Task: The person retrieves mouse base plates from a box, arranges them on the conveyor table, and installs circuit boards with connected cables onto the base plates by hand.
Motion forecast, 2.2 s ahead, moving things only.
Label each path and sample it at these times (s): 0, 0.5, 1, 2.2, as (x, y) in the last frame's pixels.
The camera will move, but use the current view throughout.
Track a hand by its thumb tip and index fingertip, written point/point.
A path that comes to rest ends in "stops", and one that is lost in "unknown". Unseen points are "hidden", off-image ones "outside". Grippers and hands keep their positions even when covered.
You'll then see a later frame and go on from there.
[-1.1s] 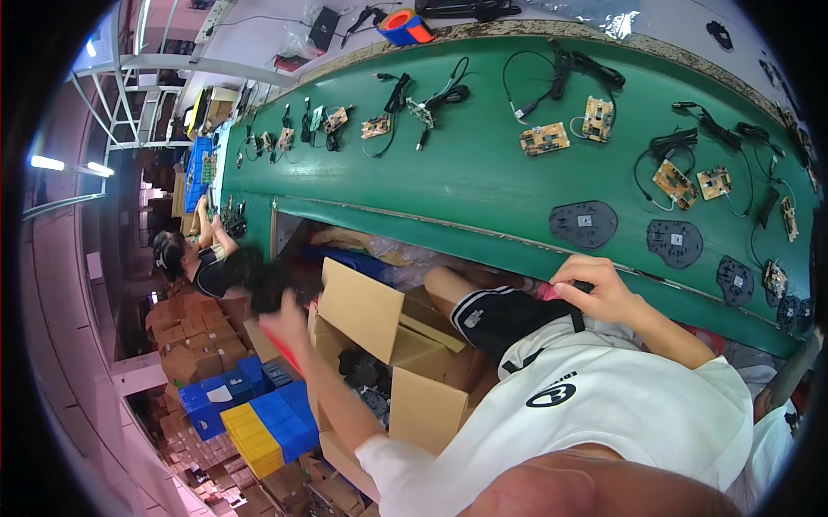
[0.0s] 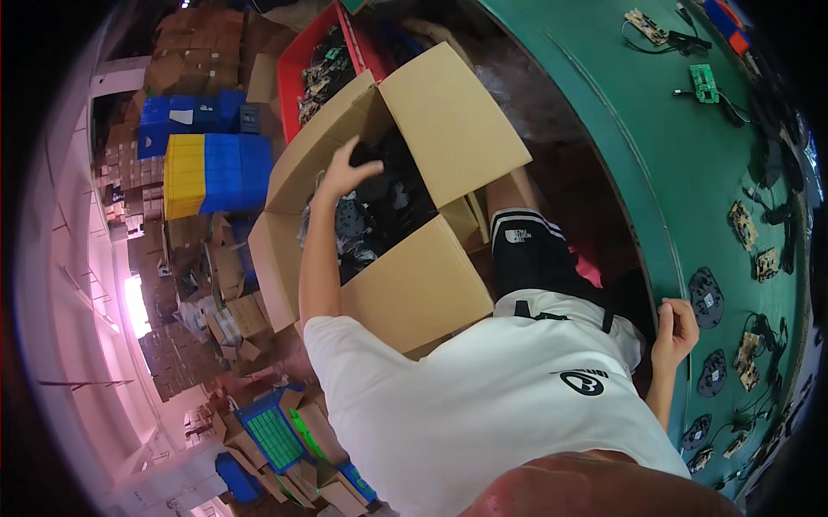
stack of black mouse base plates: (379, 174) (364, 169) (370, 153) (726, 59)
left hand: (379, 167)/(357, 135) (408, 163)/(398, 146) (432, 146)/(424, 132) (734, 68)/(731, 67)
right hand: (666, 302)/(664, 303) (649, 284)/(648, 286) (649, 286)/(647, 286) (645, 320)/(648, 316)

